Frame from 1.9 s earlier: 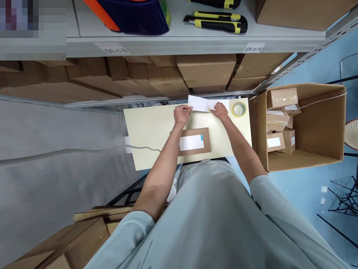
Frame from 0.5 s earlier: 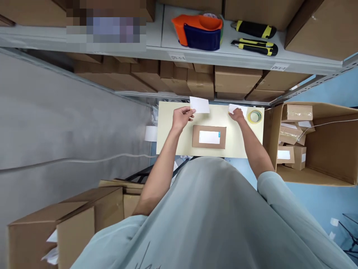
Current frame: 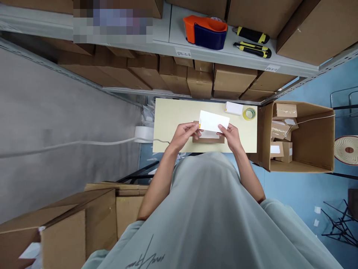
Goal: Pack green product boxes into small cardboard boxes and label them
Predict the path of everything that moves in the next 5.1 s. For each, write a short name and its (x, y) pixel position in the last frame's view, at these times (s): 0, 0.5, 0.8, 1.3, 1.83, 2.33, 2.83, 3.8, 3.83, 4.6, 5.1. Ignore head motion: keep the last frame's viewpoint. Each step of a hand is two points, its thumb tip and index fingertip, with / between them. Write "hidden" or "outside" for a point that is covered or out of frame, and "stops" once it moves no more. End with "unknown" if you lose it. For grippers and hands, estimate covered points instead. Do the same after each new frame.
white shipping label: (214, 123) (213, 126) (210, 127) (202, 137) (206, 133) (210, 128) (207, 117) (184, 125) (184, 125) (200, 127) (211, 131)
left hand: (201, 124)/(202, 131) (197, 136)/(194, 139) (196, 137)/(194, 138) (201, 138)/(201, 140) (202, 137)/(202, 138) (208, 129)/(206, 130) (181, 117)/(180, 118) (160, 114)/(157, 110) (165, 116)/(163, 113) (195, 119)/(202, 124) (207, 128)/(208, 128)
right hand: (218, 125)/(217, 124) (218, 129)/(218, 127) (214, 128)/(215, 126) (199, 138)/(200, 138) (209, 134)/(209, 137) (211, 129)/(212, 133) (219, 121)/(220, 125) (192, 124)/(196, 128) (193, 124)/(197, 128) (207, 144)/(206, 146) (217, 136)/(219, 139)

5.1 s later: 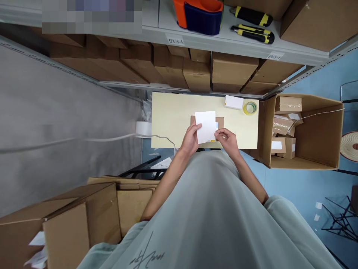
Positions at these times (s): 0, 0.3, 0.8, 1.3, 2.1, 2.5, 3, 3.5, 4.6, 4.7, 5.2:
white shipping label: (206, 127) (211, 128) (221, 129) (217, 116) (215, 119) (212, 120) (207, 123) (209, 124) (205, 124) stops
small cardboard box: (211, 129) (211, 129) (211, 129) (211, 129) (211, 129) (211, 129) (206, 127) (203, 120) stops
left hand: (202, 123)/(204, 124) (210, 127)/(199, 117) (219, 132)/(218, 129) (210, 122)/(207, 119) (205, 122)/(203, 118) (207, 124)/(205, 127) (204, 127)/(205, 131) (205, 122)/(204, 124) (199, 125)/(200, 127) (199, 125)/(200, 127) (205, 132)/(205, 123)
right hand: (213, 133)/(216, 135) (222, 133)/(222, 134) (226, 130)/(223, 132) (231, 119)/(230, 118) (223, 125)/(223, 128) (221, 122)/(222, 123) (212, 119)/(214, 120) (215, 126)/(217, 129) (212, 124)/(211, 127) (211, 124)/(211, 127) (208, 131)/(207, 124)

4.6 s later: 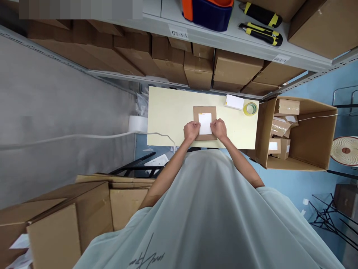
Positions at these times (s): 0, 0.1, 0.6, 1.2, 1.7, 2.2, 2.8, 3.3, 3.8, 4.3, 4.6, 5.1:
white shipping label: (205, 124) (205, 124) (205, 123) (205, 121) (204, 120) (204, 120) (204, 120) (204, 120) (203, 118) (208, 119) (199, 119) (199, 119)
small cardboard box: (205, 123) (205, 123) (205, 123) (205, 123) (205, 123) (205, 123) (205, 123) (205, 123) (204, 117) (206, 118) (198, 118) (199, 120)
orange and blue tape dispenser: (208, 12) (208, 12) (208, 12) (208, 12) (208, 12) (208, 12) (208, 12) (208, 12) (208, 12) (208, 12) (208, 12) (204, 3)
left hand: (199, 124)/(199, 127) (199, 124)/(199, 126) (205, 132)/(205, 123) (203, 126)/(202, 116) (202, 124)/(201, 113) (202, 123)/(203, 111) (203, 141)/(204, 129) (201, 132)/(199, 120) (204, 130)/(204, 130) (208, 123)/(205, 112) (201, 120)/(196, 110) (199, 18)/(189, 0)
right hand: (212, 124)/(211, 126) (212, 124)/(211, 127) (208, 131)/(207, 124) (205, 125)/(207, 114) (207, 124)/(210, 114) (206, 122)/(206, 112) (210, 135)/(209, 125) (208, 129)/(209, 119) (205, 119)/(208, 107) (213, 125)/(221, 115) (208, 122)/(214, 111) (200, 14)/outside

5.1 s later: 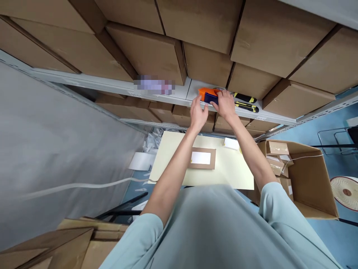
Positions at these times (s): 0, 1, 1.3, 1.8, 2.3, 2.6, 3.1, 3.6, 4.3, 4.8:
orange and blue tape dispenser: (211, 96) (222, 157) (223, 162) (223, 165) (231, 170) (239, 171) (239, 172) (237, 172) (233, 168) (233, 167)
left hand: (208, 103)/(203, 95) (208, 159)/(211, 156) (209, 161)/(211, 157) (206, 163)/(207, 164) (203, 167)/(202, 169) (203, 168)/(201, 170) (207, 177)/(205, 178) (206, 175)/(207, 175) (204, 170)/(204, 170) (212, 168)/(212, 169)
right hand: (208, 101)/(215, 93) (219, 166)/(225, 164) (221, 169)/(226, 168) (220, 174)/(226, 172) (230, 179)/(235, 177) (238, 177)/(242, 176) (237, 178)/(241, 176) (235, 177)/(238, 175) (231, 172)/(234, 169) (231, 171)/(234, 169)

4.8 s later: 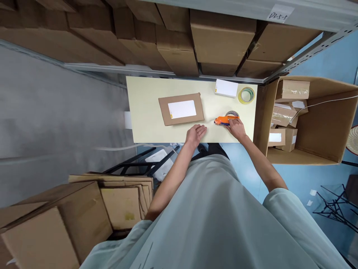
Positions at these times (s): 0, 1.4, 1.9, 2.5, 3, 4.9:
white shipping label: (182, 109) (181, 114) (178, 116) (181, 117) (179, 115) (172, 120)
small cardboard box: (181, 109) (185, 115) (182, 118) (178, 116) (178, 116) (177, 120)
orange and blue tape dispenser: (227, 120) (217, 125) (216, 114) (207, 127) (206, 125) (210, 130)
left hand: (200, 123)/(200, 123) (202, 128)/(204, 112) (197, 134)/(202, 119) (190, 102)/(170, 92) (193, 112)/(186, 97) (200, 113)/(184, 101)
right hand: (224, 125)/(229, 123) (220, 126)/(219, 125) (219, 118)/(218, 115) (209, 132)/(209, 127) (212, 125)/(209, 123) (210, 134)/(208, 133)

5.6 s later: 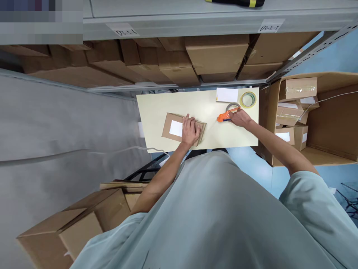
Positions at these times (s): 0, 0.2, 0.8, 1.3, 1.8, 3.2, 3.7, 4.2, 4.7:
white shipping label: (178, 129) (180, 128) (186, 128) (185, 129) (184, 130) hidden (176, 135) (176, 135) (184, 131)
small cardboard box: (184, 130) (186, 129) (185, 126) (188, 124) (187, 128) (183, 133) (183, 133) (183, 133) (186, 130)
orange and blue tape dispenser: (229, 114) (218, 113) (214, 124) (212, 133) (220, 115) (207, 99) outside outside outside
left hand: (199, 125)/(198, 120) (201, 127)/(202, 122) (191, 112)/(168, 107) (203, 122)/(200, 108) (202, 132)/(205, 119) (193, 116)/(197, 102) (138, 16)/outside (143, 85)/(130, 65) unknown
right hand: (230, 118)/(230, 112) (221, 117)/(221, 113) (215, 129)/(216, 124) (213, 138)/(214, 132) (224, 118)/(223, 116) (206, 109)/(214, 97) outside (184, 57)/(185, 40) (201, 137)/(206, 124)

